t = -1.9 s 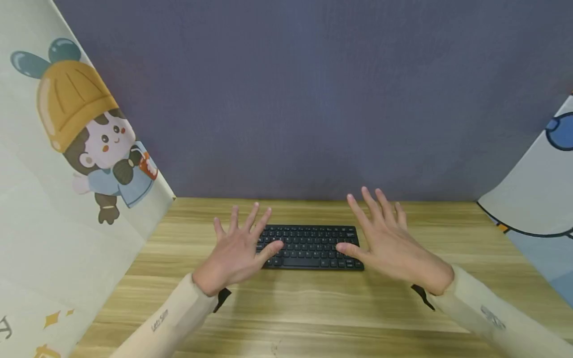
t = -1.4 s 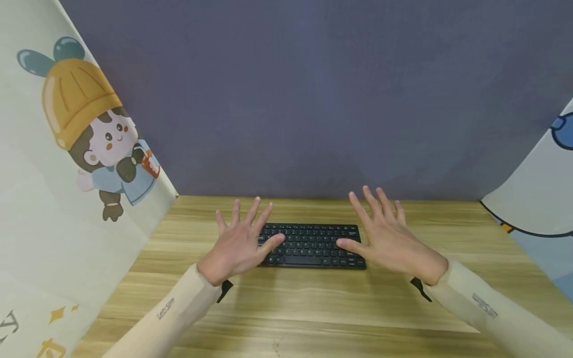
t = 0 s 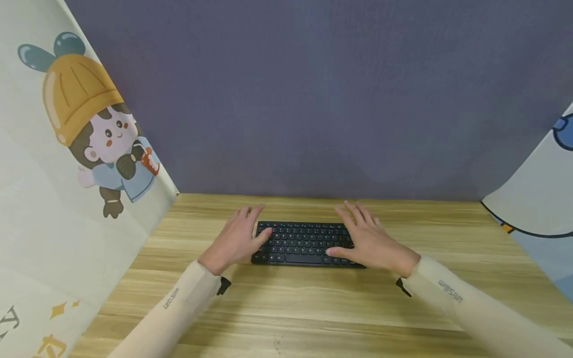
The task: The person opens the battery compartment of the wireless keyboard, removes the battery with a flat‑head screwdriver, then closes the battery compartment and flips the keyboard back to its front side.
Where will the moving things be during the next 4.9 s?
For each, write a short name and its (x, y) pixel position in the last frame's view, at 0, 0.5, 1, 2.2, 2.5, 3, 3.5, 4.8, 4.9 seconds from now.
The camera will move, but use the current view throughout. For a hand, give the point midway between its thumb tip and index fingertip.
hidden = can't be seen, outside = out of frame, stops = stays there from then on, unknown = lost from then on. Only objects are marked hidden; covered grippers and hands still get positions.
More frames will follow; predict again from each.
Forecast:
black wireless keyboard: (309, 244) (309, 244) (306, 243) (306, 234) (306, 230) (305, 220) (301, 213) (296, 207) (297, 207)
left hand: (270, 218) (266, 227) (260, 230) (258, 219) (258, 213) (260, 196) (260, 186) (281, 174) (283, 174)
right hand: (335, 228) (323, 242) (314, 243) (313, 236) (315, 232) (318, 225) (317, 223) (302, 222) (303, 221)

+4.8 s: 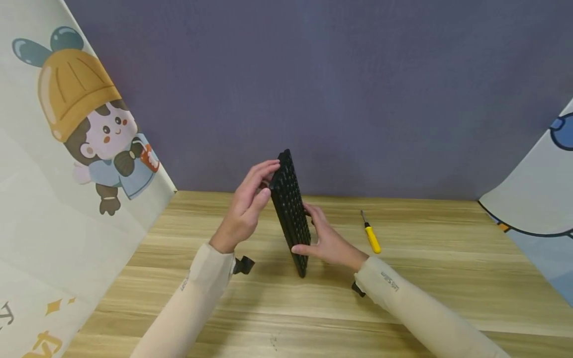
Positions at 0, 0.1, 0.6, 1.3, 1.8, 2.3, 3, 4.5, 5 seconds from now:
black wireless keyboard: (291, 211) (292, 211) (296, 210) (302, 211) (306, 211) (308, 211) (311, 212) (316, 212) (320, 212)
left hand: (276, 176) (279, 176) (286, 177) (297, 181) (303, 184) (305, 186) (304, 189) (313, 201) (318, 209)
right hand: (299, 224) (300, 224) (305, 211) (311, 202) (317, 199) (319, 196) (323, 190) (333, 176) (338, 175)

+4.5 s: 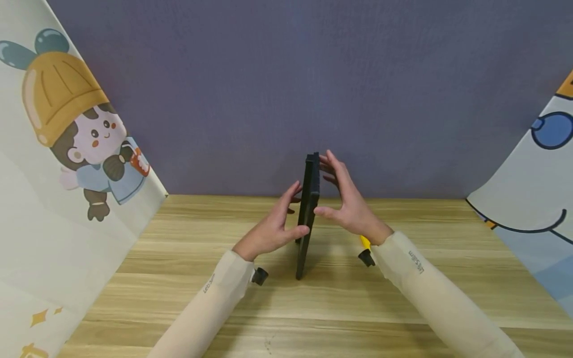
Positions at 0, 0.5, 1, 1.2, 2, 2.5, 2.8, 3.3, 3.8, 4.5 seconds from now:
black wireless keyboard: (308, 213) (312, 213) (320, 213) (324, 213) (327, 218) (320, 222) (311, 226) (299, 237) (293, 242) (293, 244)
small black battery cover: hidden hidden hidden hidden hidden hidden hidden (328, 212) (323, 223) (323, 227)
left hand: (305, 203) (310, 210) (317, 221) (319, 225) (307, 238) (293, 240) (285, 241) (273, 244) stops
right hand: (324, 177) (329, 176) (342, 177) (347, 178) (366, 187) (365, 201) (360, 208) (346, 229) (340, 241) (339, 247)

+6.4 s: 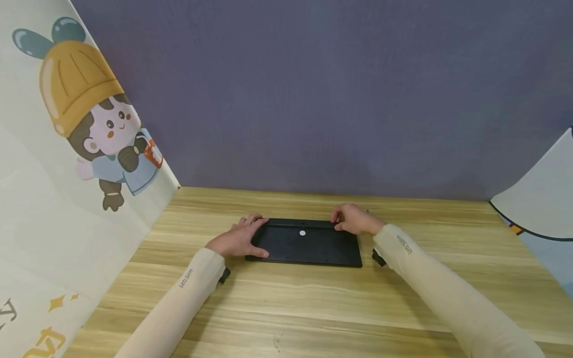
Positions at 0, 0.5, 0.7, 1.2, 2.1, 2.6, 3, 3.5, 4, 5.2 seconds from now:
small black battery cover: (334, 225) (333, 225) (333, 224) (335, 212) stops
yellow-handled screwdriver: (380, 233) (380, 233) (380, 233) (380, 233) (380, 233) (380, 233) (378, 231) (382, 220) (378, 211) (352, 218)
right hand: (336, 227) (337, 227) (337, 227) (336, 215) (342, 210) (377, 233) (382, 240) (394, 225) (390, 206) (364, 209)

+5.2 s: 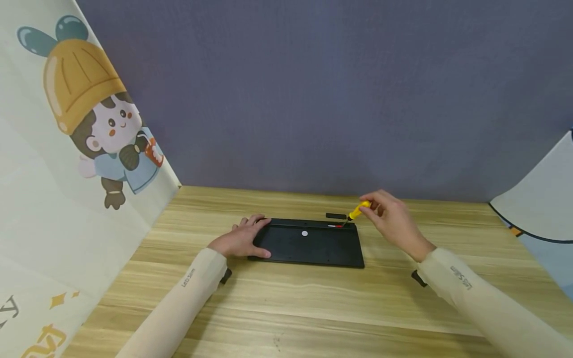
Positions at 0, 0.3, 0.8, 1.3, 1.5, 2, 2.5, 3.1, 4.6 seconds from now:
yellow-handled screwdriver: (355, 213) (355, 213) (361, 212) (365, 207) (367, 207) (370, 205) (381, 207) (377, 220) (374, 223)
right hand: (363, 207) (362, 206) (375, 203) (380, 201) (382, 201) (385, 200) (395, 209) (388, 234) (379, 235)

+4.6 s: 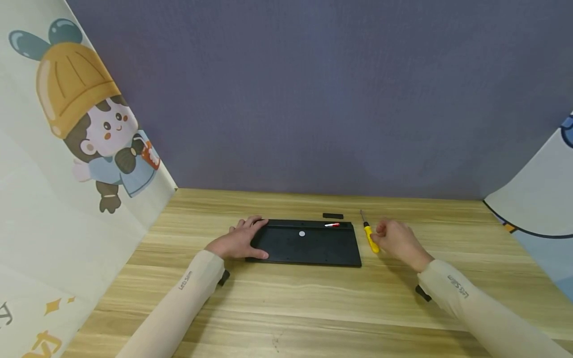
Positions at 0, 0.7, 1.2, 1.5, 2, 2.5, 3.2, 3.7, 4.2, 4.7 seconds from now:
right hand: (377, 238) (352, 239) (349, 245) stops

